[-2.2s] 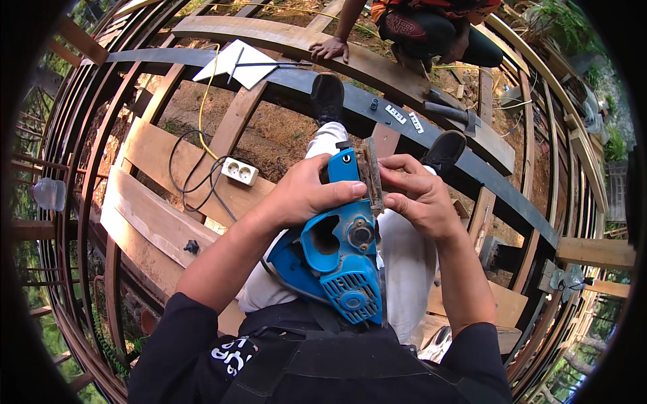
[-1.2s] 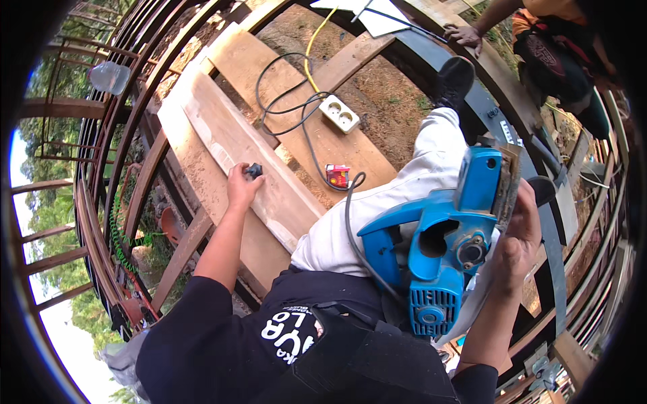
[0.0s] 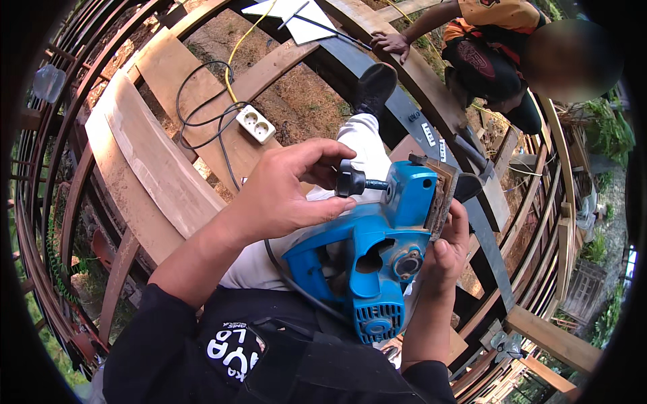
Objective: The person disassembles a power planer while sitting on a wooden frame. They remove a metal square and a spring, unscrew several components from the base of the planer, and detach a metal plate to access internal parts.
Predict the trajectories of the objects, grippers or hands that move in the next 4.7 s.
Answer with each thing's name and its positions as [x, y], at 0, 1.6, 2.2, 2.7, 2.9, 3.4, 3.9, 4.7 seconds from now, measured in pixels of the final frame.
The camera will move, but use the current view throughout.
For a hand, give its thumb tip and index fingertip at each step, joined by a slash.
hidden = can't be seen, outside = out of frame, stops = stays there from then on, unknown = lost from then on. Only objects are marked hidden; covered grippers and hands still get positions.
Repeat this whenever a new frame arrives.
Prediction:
blue power planer: [382, 252] [375, 251] [368, 249] [368, 249] [368, 251] [363, 248] stops
black star knob with threaded bolt: [351, 182] [366, 184] [358, 185] [361, 186] [368, 188] [357, 188] [363, 183] [347, 190]
left hand: [346, 205]/[349, 159] [358, 201]/[371, 158] [353, 201]/[361, 160] [340, 172]/[359, 154] [331, 180]/[360, 171] [337, 165]/[352, 186] [322, 163]/[348, 159] [351, 171]/[370, 151]
right hand: [434, 245]/[439, 191] [434, 243]/[430, 190] [424, 243]/[426, 191] [427, 244]/[427, 191] [427, 243]/[427, 191] [423, 244]/[425, 191] [416, 240]/[420, 192] [384, 316]/[420, 223]

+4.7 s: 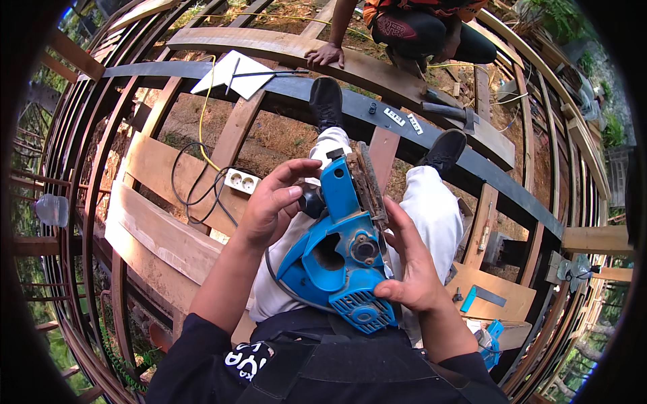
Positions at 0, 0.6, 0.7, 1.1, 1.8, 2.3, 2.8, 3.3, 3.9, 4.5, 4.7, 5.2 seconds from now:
blue power planer: [340, 245] [328, 254] [335, 256] [337, 291] [337, 291] [337, 291] [342, 260] [330, 269] [325, 243] [353, 238] [359, 242] [371, 263]
black star knob with threaded bolt: [309, 202] [285, 210] [276, 202] [335, 206] [384, 236] [408, 218] [431, 264] [401, 218] [404, 202] [402, 217] [401, 220] [412, 243]
left hand: [300, 186]/[317, 162] [279, 209]/[285, 170] [267, 206]/[274, 171] [301, 236]/[299, 120] [357, 271]/[344, 168] [344, 266]/[324, 162] [310, 222]/[377, 168] [331, 239]/[307, 158] [247, 160]/[318, 153] [329, 173]/[354, 138] [326, 137]/[370, 145] [354, 163]/[391, 161]
right hand: [377, 295]/[390, 200] [359, 264]/[378, 189] [366, 264]/[385, 187] [327, 265]/[389, 208] [355, 269]/[411, 228] [409, 262]/[438, 192] [442, 277]/[436, 246] [416, 223]/[406, 207] [407, 211]/[417, 194] [410, 235]/[420, 202] [408, 242]/[413, 212] [404, 262]/[421, 232]

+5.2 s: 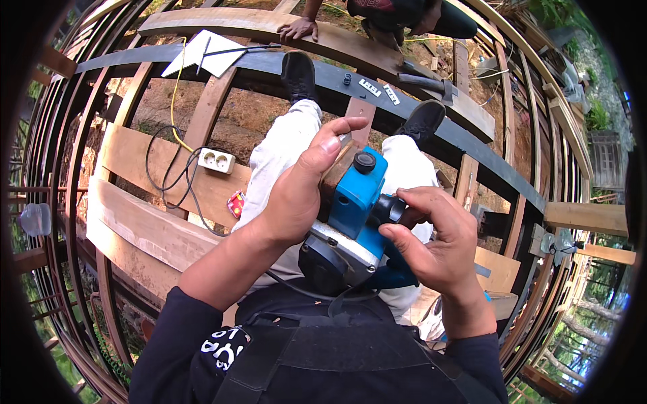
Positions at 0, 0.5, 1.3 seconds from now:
blue power planer: [350, 232] [357, 233] [365, 232]
left hand: [325, 125]/[365, 125] [345, 143]/[376, 131] [348, 147]/[375, 137]

